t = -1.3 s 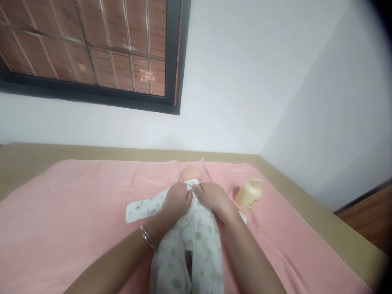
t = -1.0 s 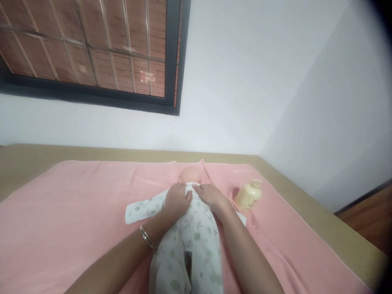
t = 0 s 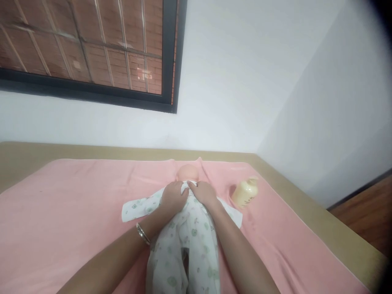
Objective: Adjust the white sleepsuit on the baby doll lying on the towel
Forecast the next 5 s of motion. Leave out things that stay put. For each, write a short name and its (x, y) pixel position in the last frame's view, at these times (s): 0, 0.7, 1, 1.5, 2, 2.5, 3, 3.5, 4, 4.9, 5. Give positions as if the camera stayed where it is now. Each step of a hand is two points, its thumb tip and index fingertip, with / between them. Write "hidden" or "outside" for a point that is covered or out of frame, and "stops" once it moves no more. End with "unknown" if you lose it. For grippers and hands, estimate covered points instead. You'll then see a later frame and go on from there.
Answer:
baby doll's white patterned sleepsuit: (186, 226) (186, 226) (186, 226) (186, 226) (186, 226) (186, 225) (187, 226) (187, 227) (187, 226) (184, 235) (184, 234)

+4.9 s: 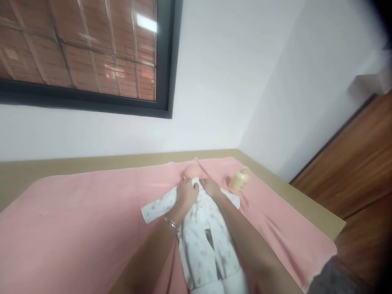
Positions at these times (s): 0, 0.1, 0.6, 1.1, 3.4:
baby doll's white patterned sleepsuit: (202, 222) (203, 221) (202, 219) (200, 210) (202, 229)
right hand: (201, 178)/(201, 185) (202, 178)/(202, 185) (203, 178)/(202, 184) (204, 182)/(200, 188) (189, 210)/(191, 187)

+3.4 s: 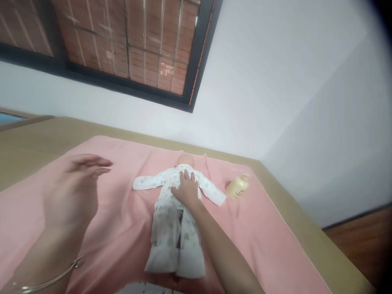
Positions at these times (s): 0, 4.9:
baby doll's white patterned sleepsuit: (178, 206) (198, 203)
right hand: (173, 187)/(182, 171) (186, 175)/(184, 167)

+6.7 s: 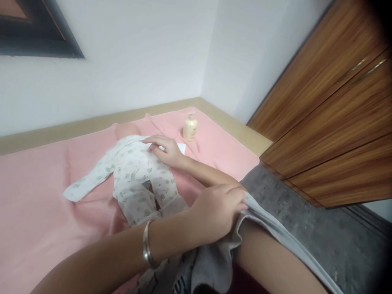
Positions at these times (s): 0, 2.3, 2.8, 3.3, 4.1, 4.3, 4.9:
left hand: (243, 203)/(242, 209) (100, 148)/(85, 131) unknown

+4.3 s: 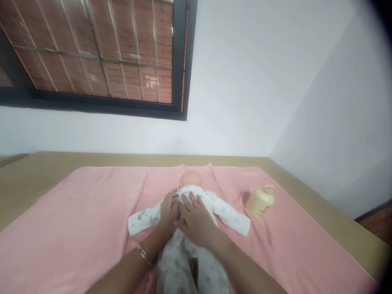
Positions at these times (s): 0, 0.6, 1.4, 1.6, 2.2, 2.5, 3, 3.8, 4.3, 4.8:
baby doll's white patterned sleepsuit: (190, 236) (193, 232) (195, 237) (195, 243) (193, 244) (181, 242) (182, 226) (193, 226) (193, 229) (195, 232)
left hand: (176, 199)/(178, 193) (176, 199)/(179, 193) (177, 199)/(180, 194) (178, 199)/(181, 194) (176, 198)/(179, 195) (179, 194)/(182, 191) (178, 192)/(182, 194) (188, 191)/(184, 194) stops
right hand: (180, 217)/(180, 199) (187, 206)/(192, 189) (187, 205)/(187, 193) (182, 211)/(180, 201) (190, 201)/(188, 193) (183, 210)/(184, 196) (189, 196)/(190, 195) (194, 187)/(197, 196) stops

